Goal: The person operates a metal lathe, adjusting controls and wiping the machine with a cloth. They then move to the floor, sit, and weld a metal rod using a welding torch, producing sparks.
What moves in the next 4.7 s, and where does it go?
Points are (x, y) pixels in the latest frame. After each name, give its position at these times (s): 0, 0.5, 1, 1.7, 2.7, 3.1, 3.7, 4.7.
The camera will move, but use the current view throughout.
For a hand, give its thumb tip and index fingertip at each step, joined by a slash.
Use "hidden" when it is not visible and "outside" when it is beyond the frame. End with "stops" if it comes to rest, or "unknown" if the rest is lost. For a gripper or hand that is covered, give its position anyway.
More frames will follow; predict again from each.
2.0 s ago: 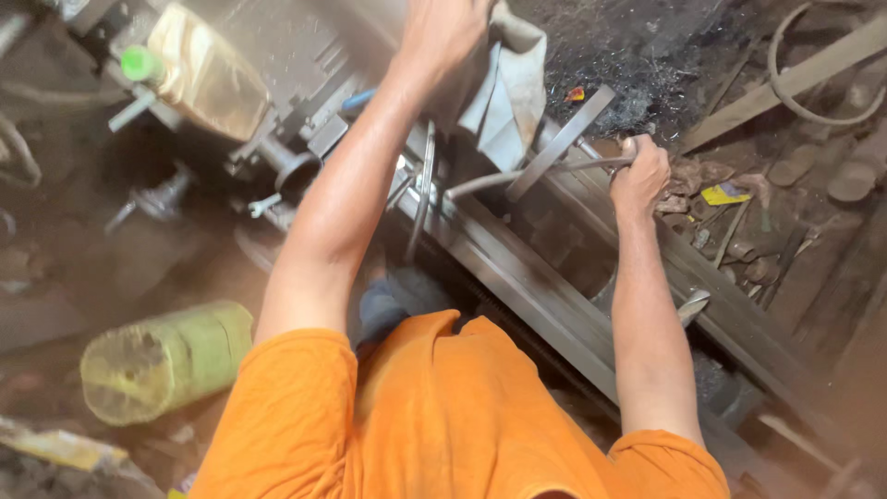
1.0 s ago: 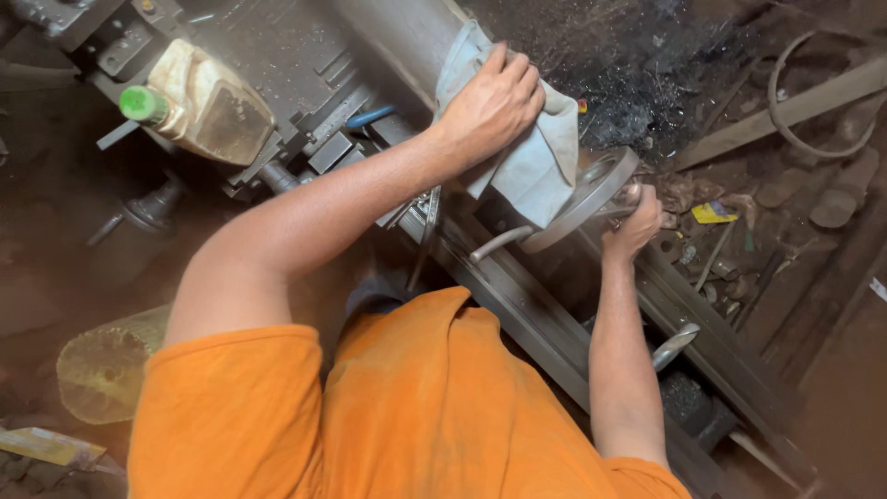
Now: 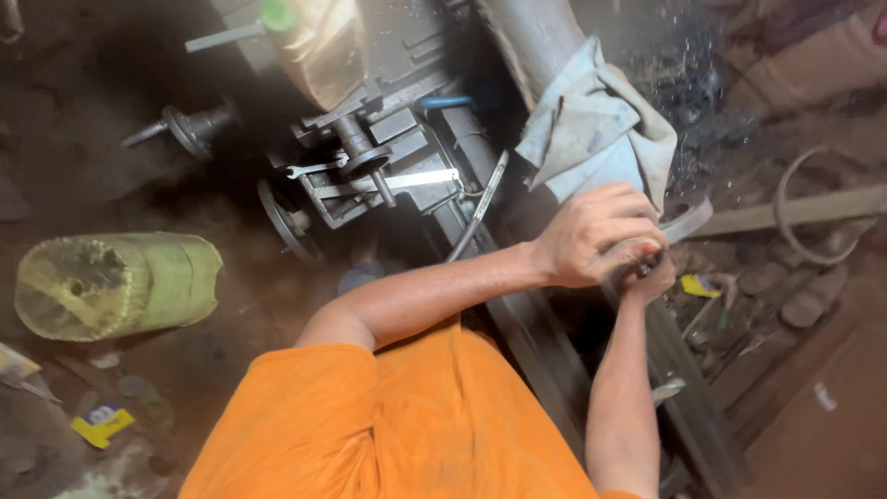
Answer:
bent steel rod: hidden hidden hidden hidden (625, 260) (614, 270) (665, 262) (662, 240)
spoked metal tailstock handwheel: (658, 233) (653, 233) (641, 242) (642, 241) (635, 226) (641, 237) (653, 253) (645, 241)
left hand: (653, 248)/(652, 237) (691, 219)/(681, 209) (700, 219)/(688, 208) (727, 215)/(711, 204) (750, 201)/(729, 170) (666, 124)/(636, 108) (657, 107)/(624, 97) (657, 114)/(628, 103)
right hand: (644, 248)/(646, 248) (635, 256)/(640, 249) (632, 266)/(644, 257) (621, 273)/(636, 264) (616, 279)/(608, 284) (611, 283)/(606, 285) (602, 285)/(596, 282) (599, 291)/(582, 301)

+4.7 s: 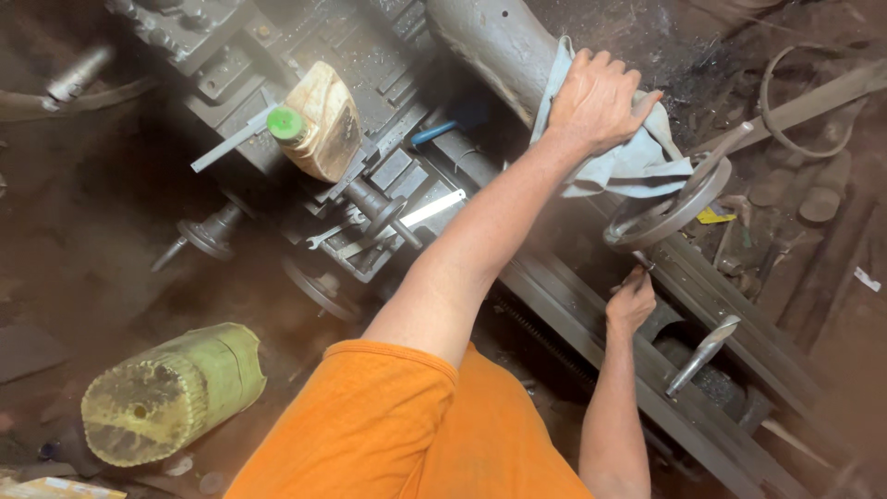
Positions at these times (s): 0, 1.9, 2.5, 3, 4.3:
bent steel rod: (686, 198) (649, 258) (638, 272) (650, 270) (661, 283)
left hand: (658, 95)/(625, 91) (801, 157)/(789, 140) (730, 181)/(750, 157) (744, 175)/(750, 152) (734, 181)/(736, 164)
right hand: (641, 264)/(626, 277) (632, 287)/(617, 296) (628, 304)/(609, 311) (631, 319)/(612, 335) (641, 356)/(631, 350)

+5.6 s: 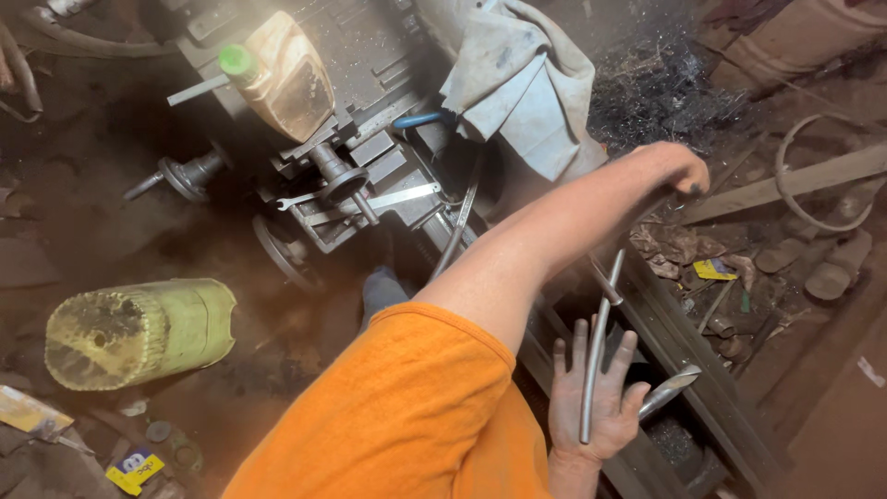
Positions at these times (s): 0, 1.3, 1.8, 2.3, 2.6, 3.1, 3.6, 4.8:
plastic oil bottle with green cap: (281, 78) (281, 78) (281, 78) (281, 78) (281, 78) (281, 78) (281, 78) outside
bent steel rod: (599, 341) (625, 312) (638, 314) (669, 327) (682, 320) (681, 318) (680, 286) (705, 265)
spoked metal tailstock handwheel: (624, 215) (606, 215) (610, 222) (613, 226) (610, 219) (601, 213) (604, 210) (618, 226)
left hand: (691, 195)/(690, 185) (538, 240)/(533, 222) (595, 201)/(587, 195) (590, 196)/(585, 200) (587, 207)/(583, 215) (591, 210)/(591, 223) (572, 217)/(576, 233) outside
right hand: (653, 385)/(632, 330) (749, 412)/(711, 380) (749, 447)/(764, 447) (849, 473)/(857, 458) outside (833, 424)/(828, 366) (872, 399)/(865, 341) outside

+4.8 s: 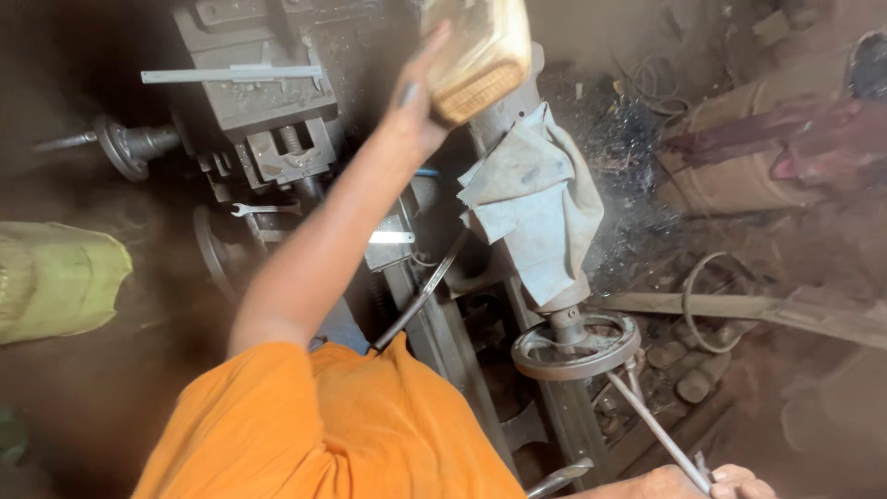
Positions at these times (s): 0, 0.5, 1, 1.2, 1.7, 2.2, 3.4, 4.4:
plastic oil bottle with green cap: (478, 49) outside outside outside outside outside (275, 123) (263, 117)
bent steel rod: (640, 410) (647, 406) (654, 401) (658, 403) (664, 389) (655, 381) (635, 359) (623, 344)
left hand: (443, 27)/(469, 34) outside outside outside outside outside (286, 169)/(239, 162) (511, 387)/(541, 348)

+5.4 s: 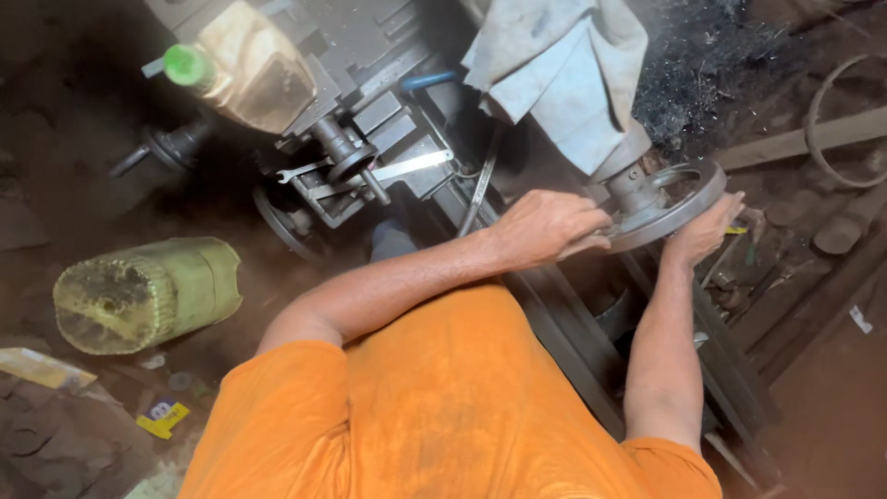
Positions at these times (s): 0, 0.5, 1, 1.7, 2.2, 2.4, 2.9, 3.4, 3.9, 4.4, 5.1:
bent steel rod: hidden hidden hidden (593, 255) (607, 262) (630, 262) (595, 304) (546, 350) (640, 323) (637, 326) (624, 331)
spoked metal tailstock handwheel: (660, 207) (654, 210) (662, 211) (643, 197) (649, 196) (645, 219) (637, 228) (641, 228) (662, 218) (652, 217) (636, 225)
left hand: (605, 250)/(598, 228) (629, 239)/(625, 215) (673, 220)/(675, 190) (712, 200)/(748, 157) (728, 175)/(756, 124) (637, 248)/(664, 196) (588, 255)/(614, 212) (594, 257)/(627, 219) (612, 255)/(644, 211) (645, 244)/(656, 198) (643, 257)/(654, 203)
right hand: (708, 201)/(732, 187) (634, 218)/(664, 207) (613, 237)/(619, 233) (574, 279)/(574, 277) (557, 309)/(544, 321) (555, 327)/(537, 341) (560, 354)/(546, 365) (503, 415)/(488, 425) (593, 350)/(573, 354) (611, 360)/(628, 366) (665, 231)/(699, 171)

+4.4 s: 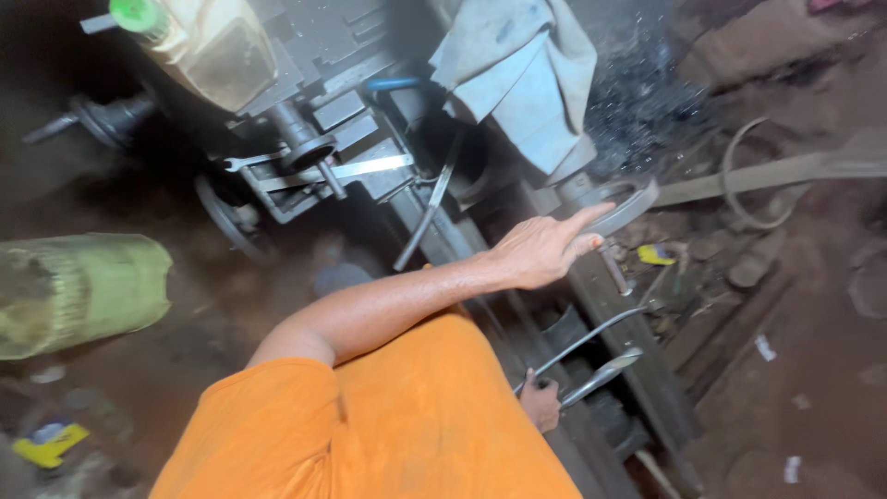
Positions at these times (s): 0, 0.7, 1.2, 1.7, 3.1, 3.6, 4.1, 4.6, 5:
plastic oil bottle with green cap: (208, 49) (208, 49) (208, 49) outside outside outside outside (256, 13) (224, 49)
spoked metal tailstock handwheel: (607, 218) (592, 225) (594, 220) (593, 216) (575, 198) (591, 212) (598, 227) (584, 209) (599, 222)
left hand: (600, 242)/(611, 202) (597, 254)/(609, 206) (249, 88)/(109, 47) (315, 32)/(276, 4) outside outside outside (253, 57)/(191, 8) (234, 93)/(175, 77)
right hand: (557, 370)/(572, 377) (618, 232)/(651, 176) (637, 223)/(640, 174) (609, 204)/(602, 199) (584, 225)/(606, 233) (680, 171)/(675, 177) (559, 215)/(568, 208) (625, 227)/(616, 254) (630, 203)/(638, 206)

